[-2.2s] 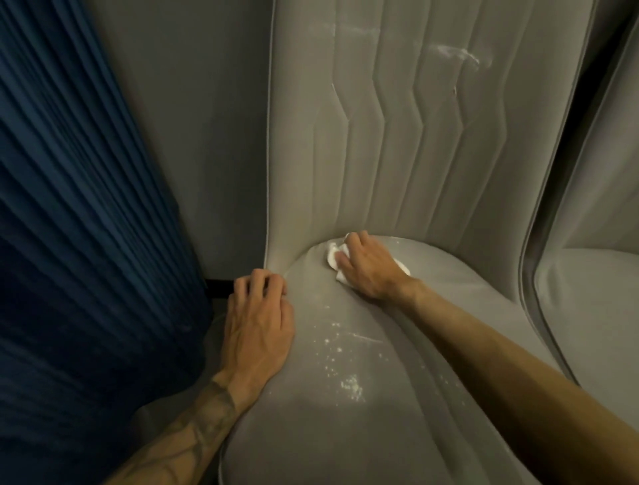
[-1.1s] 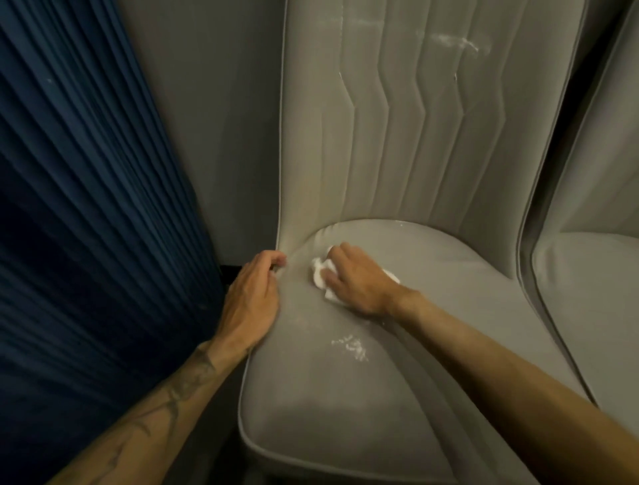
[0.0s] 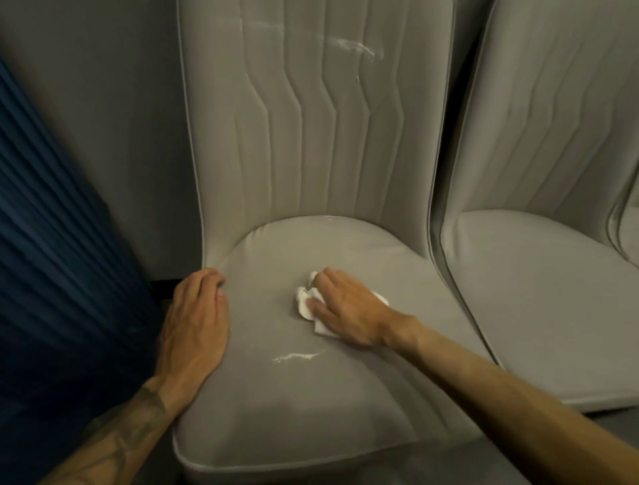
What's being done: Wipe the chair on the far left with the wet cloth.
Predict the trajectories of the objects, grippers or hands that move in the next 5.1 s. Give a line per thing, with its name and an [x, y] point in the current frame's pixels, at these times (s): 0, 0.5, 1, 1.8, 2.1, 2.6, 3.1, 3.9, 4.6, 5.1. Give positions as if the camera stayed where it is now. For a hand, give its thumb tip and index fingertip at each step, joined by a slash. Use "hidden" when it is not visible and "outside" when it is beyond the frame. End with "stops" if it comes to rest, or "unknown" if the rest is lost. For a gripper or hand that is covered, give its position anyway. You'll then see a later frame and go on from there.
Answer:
white cloth: [329, 304] [379, 299] [421, 296] [427, 344] [416, 356] [368, 384] [308, 350] [282, 331] [230, 303] [237, 367]
left hand: [217, 295]/[219, 287] [216, 296]/[219, 287] [214, 297]/[219, 287] [213, 300]/[217, 290] [212, 298]/[217, 289] [213, 296]/[218, 289] [212, 297]/[217, 289] [200, 305]/[207, 289] [192, 341]/[196, 320] [224, 282]/[221, 264]
right hand: [310, 298]/[320, 294] [360, 285]/[368, 286] [406, 283]/[416, 278] [411, 323]/[418, 327] [396, 335]/[404, 339] [353, 355]/[359, 362] [291, 334]/[302, 334] [262, 320]/[276, 319] [205, 301]/[219, 296] [209, 370]/[222, 363]

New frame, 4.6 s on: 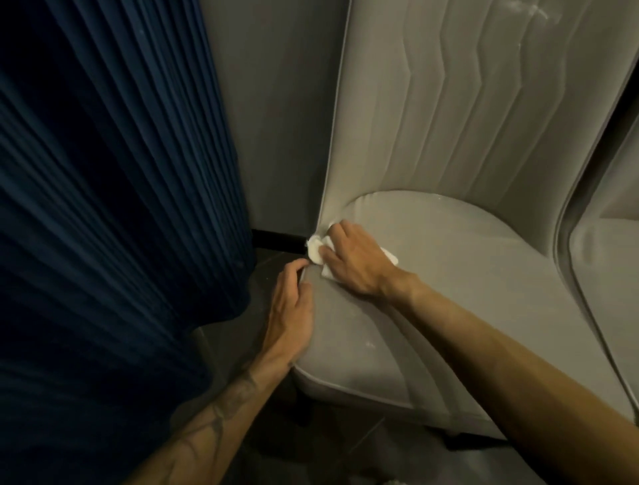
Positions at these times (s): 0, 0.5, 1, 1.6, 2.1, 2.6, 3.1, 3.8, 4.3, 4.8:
white cloth: [341, 253] [346, 308] [345, 295] [368, 343] [454, 382] [436, 385] [347, 375] [344, 375] [398, 341] [466, 256]
left hand: [306, 277]/[310, 261] [336, 235]/[334, 219] [335, 235]/[333, 215] [337, 235]/[334, 218] [332, 240]/[328, 224] [329, 243]/[328, 228] [327, 243]/[328, 229] [326, 243]/[328, 229] [326, 242]/[329, 228] [339, 238]/[331, 234]
right hand: [322, 246]/[332, 246] [324, 302]/[332, 301] [320, 286]/[331, 283] [342, 333]/[353, 330] [428, 362]/[438, 361] [414, 370]/[425, 369] [330, 362]/[341, 366] [319, 364]/[334, 368] [383, 329]/[398, 332] [454, 243]/[468, 242]

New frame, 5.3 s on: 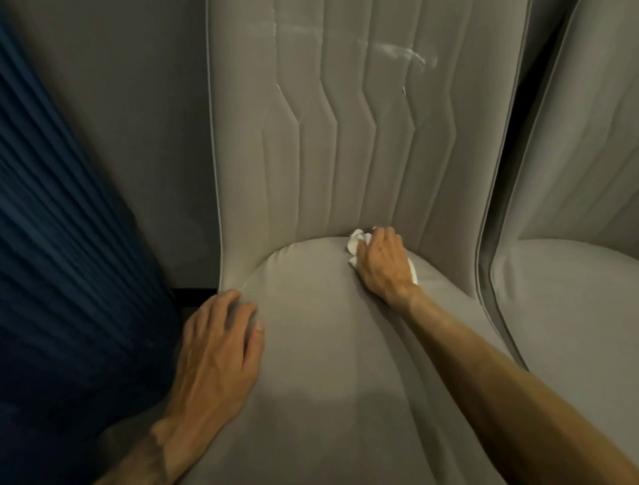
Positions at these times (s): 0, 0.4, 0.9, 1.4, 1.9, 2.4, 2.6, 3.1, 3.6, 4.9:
white cloth: [377, 256] [375, 256] [379, 259] [325, 261] [267, 297] [274, 286] [282, 291] [329, 267] [383, 262] [446, 6]
left hand: [254, 325]/[249, 317] [253, 327]/[249, 318] [251, 325]/[246, 317] [238, 331]/[234, 322] [233, 336]/[231, 322] [228, 337]/[232, 329] [230, 339]/[232, 330] [238, 333]/[234, 313] [240, 328]/[233, 319] outside
right hand: [353, 255]/[366, 237] [353, 255]/[369, 241] [358, 257]/[374, 239] [300, 260]/[314, 239] [245, 302]/[253, 291] [252, 290]/[255, 275] [261, 295]/[264, 286] [309, 268]/[314, 249] [356, 261]/[374, 239] outside

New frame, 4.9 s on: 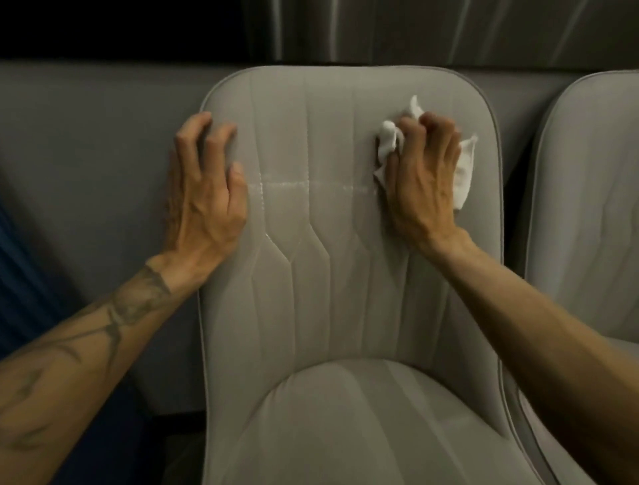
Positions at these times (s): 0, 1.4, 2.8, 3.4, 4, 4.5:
white cloth: [425, 158] [402, 169] [400, 235] [386, 232] [364, 317] [371, 266]
right hand: [393, 146]/[402, 128] [382, 158]/[395, 149] [377, 231]/[385, 218] [363, 224]/[373, 217] [340, 314]/[347, 303] [350, 259]/[361, 247]

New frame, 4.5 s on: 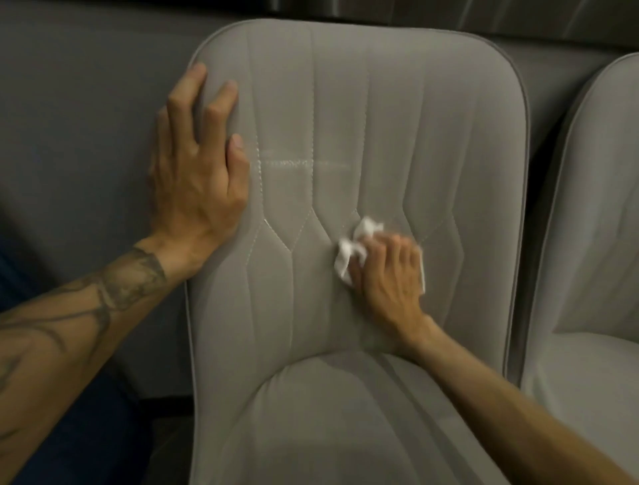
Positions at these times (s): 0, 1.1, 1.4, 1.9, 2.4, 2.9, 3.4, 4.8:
white cloth: [376, 257] [342, 153] [318, 178] [335, 123] [306, 87] [261, 146] [270, 206] [282, 220]
left hand: [228, 140]/[222, 87] [227, 137]/[221, 87] [226, 137]/[223, 87] [224, 136]/[225, 86] [216, 134]/[220, 86] [202, 178]/[188, 119] stops
right hand: [354, 249]/[366, 236] [309, 140]/[329, 139] [291, 164]/[311, 165] [305, 109]/[324, 110] [282, 55]/[297, 65] [228, 127]/[243, 131] [234, 198]/[250, 192] [251, 212]/[266, 207]

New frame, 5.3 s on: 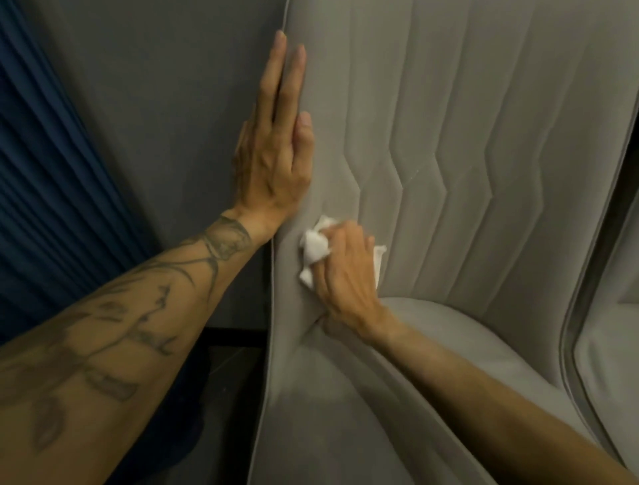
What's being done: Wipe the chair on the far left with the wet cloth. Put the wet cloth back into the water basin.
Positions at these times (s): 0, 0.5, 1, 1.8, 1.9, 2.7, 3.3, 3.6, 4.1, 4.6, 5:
white cloth: [337, 255] [326, 356] [314, 408] outside outside hidden hidden hidden hidden hidden hidden
left hand: [298, 107]/[288, 50] [273, 313]/[268, 264] [259, 393]/[266, 352] outside outside unknown
right hand: [316, 245]/[321, 243] [290, 354]/[300, 346] [265, 400]/[276, 400] outside outside unknown

